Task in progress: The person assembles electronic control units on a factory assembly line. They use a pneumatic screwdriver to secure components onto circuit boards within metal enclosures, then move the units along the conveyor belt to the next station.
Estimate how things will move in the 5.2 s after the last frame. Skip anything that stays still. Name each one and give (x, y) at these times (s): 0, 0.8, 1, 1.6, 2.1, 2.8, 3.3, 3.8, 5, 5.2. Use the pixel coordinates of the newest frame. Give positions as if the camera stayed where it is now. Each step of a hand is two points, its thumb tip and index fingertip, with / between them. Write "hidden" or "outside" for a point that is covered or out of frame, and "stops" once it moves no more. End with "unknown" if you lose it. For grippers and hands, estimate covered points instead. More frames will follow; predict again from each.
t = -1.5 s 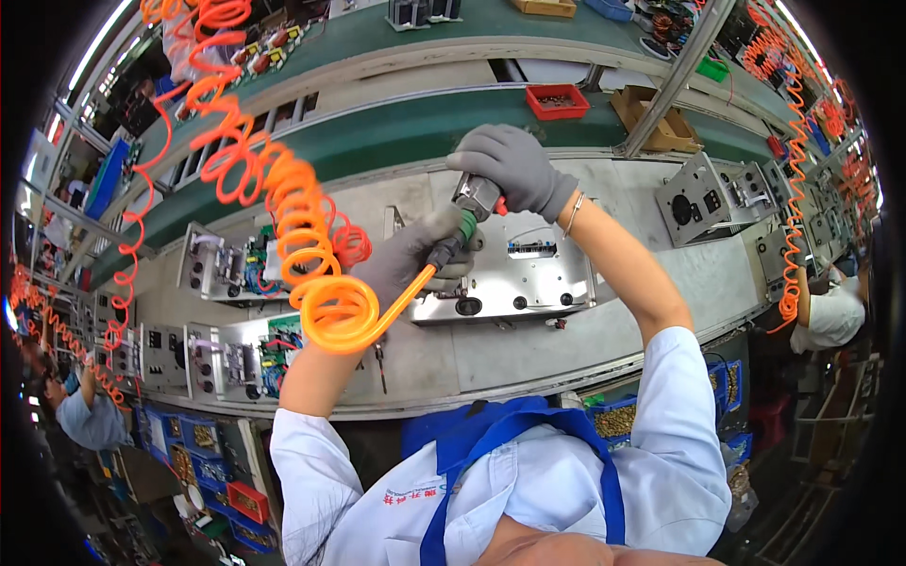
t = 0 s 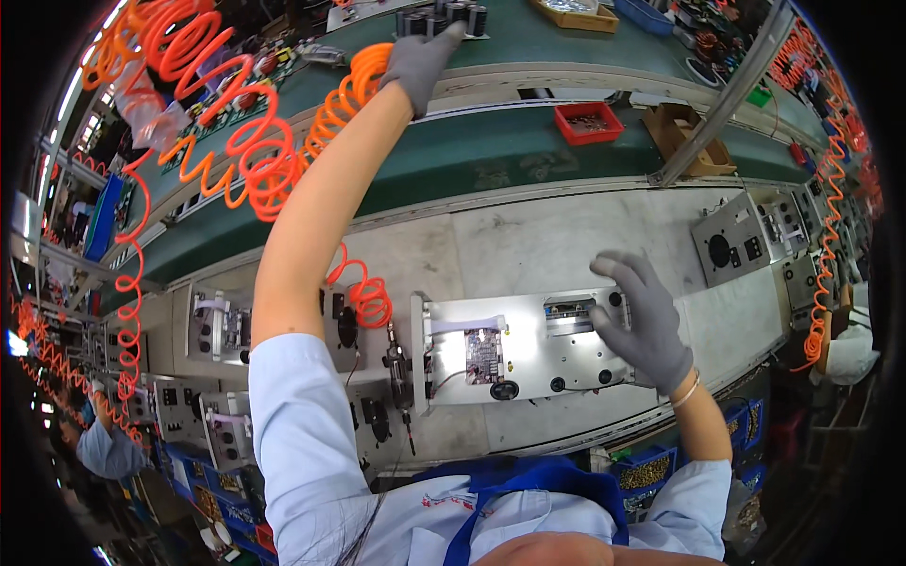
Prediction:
green circuit board with capacitors: (428, 23) (426, 42) (499, 177) (572, 305) (562, 308) (560, 311) (560, 297) (568, 309) stops
left hand: (466, 42)/(440, 53) (402, 3)/(408, 31) (468, 93)/(480, 146) (498, 422)/(513, 406) (500, 439)/(511, 425) (514, 432)/(526, 420) (469, 479)/(474, 475) (451, 490)/(461, 486) (634, 472)/(641, 468) (632, 470)/(632, 467)
right hand: (603, 311)/(603, 267) (636, 306)/(652, 252) (566, 267)/(565, 187) (580, 334)/(563, 275) (581, 332)/(559, 284) (578, 336)/(560, 288) (583, 321)/(555, 272) (480, 486)/(467, 459) (672, 480)/(684, 490) (676, 478)/(687, 489)

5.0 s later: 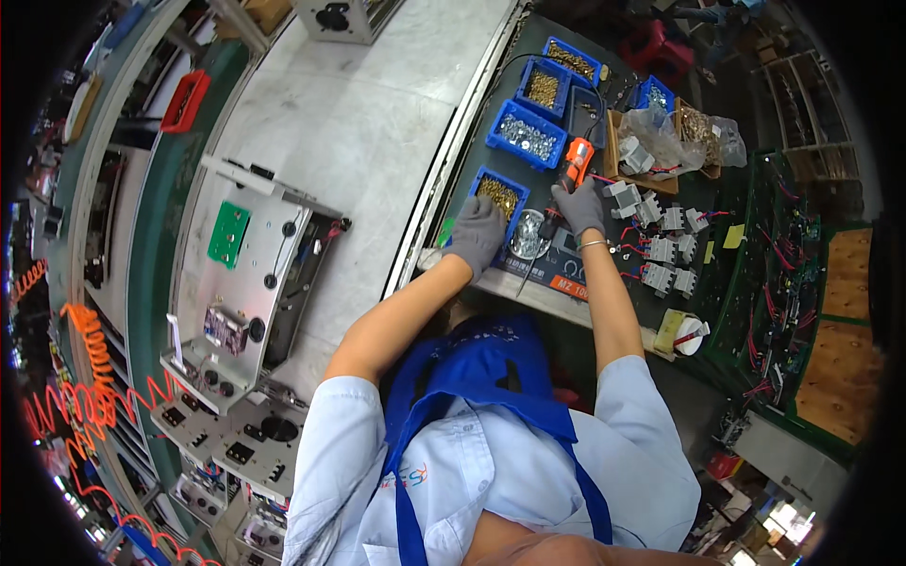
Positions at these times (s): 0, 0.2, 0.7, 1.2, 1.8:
orange electric screwdriver: (569, 178) (574, 180) (492, 111) (561, 486) (254, 414)
small brass screws: hidden hidden (454, 258) (372, 292) (263, 339)
left hand: (491, 227)/(496, 216) (492, 227)/(492, 224) (446, 248)/(453, 241) (327, 349)/(335, 329) (246, 344)/(263, 339)
right hand: (556, 187)/(587, 180) (559, 181)/(591, 176) (531, 160)/(531, 75) outside/(701, 554) (295, 492)/(113, 309)

